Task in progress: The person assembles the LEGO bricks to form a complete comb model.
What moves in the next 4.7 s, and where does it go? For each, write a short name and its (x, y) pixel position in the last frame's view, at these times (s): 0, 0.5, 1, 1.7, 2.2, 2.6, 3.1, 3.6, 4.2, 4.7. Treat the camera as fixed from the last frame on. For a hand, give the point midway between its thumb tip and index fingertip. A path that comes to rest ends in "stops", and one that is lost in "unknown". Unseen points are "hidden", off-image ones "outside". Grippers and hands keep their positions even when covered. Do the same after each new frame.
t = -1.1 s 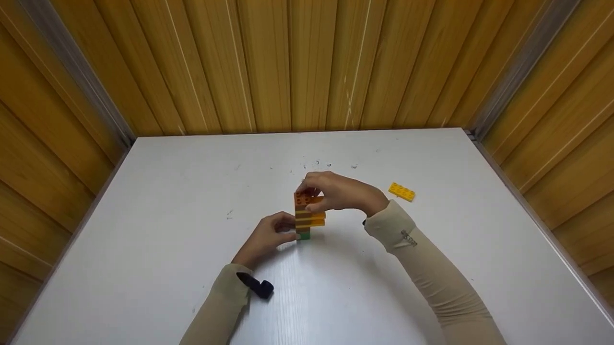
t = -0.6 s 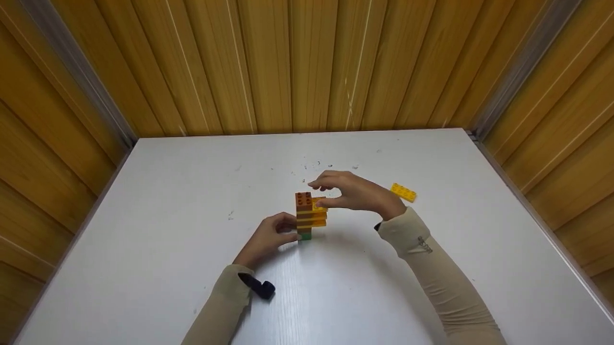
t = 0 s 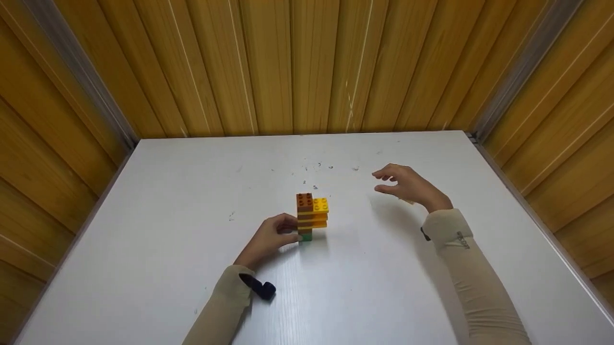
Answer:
flat yellow LEGO plate: (403, 194) (403, 194) (401, 194) (401, 195) (396, 196) (384, 193) (367, 191) (351, 189) (330, 189) (315, 193)
right hand: (380, 187) (400, 188) (404, 193) (404, 200) (399, 199) (387, 195) (368, 195) (351, 195) (332, 196) (318, 200)

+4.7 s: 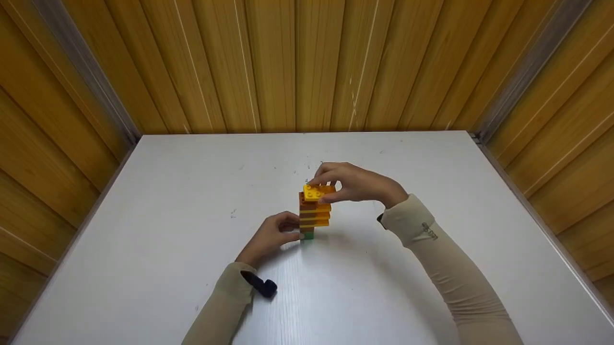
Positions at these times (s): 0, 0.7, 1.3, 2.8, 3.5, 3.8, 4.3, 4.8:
flat yellow LEGO plate: (319, 192) (315, 194) (315, 196) (316, 191) (317, 174) (316, 166) (320, 167) (320, 174)
brown, yellow and green LEGO comb model: (311, 216) (311, 216) (311, 216) (312, 212) (314, 202) (313, 198) (318, 197) (319, 199)
left hand: (309, 232) (308, 232) (308, 232) (309, 228) (312, 207) (311, 201) (316, 201) (318, 202)
right hand: (320, 199) (315, 202) (315, 203) (316, 197) (323, 176) (334, 175) (336, 192) (337, 195)

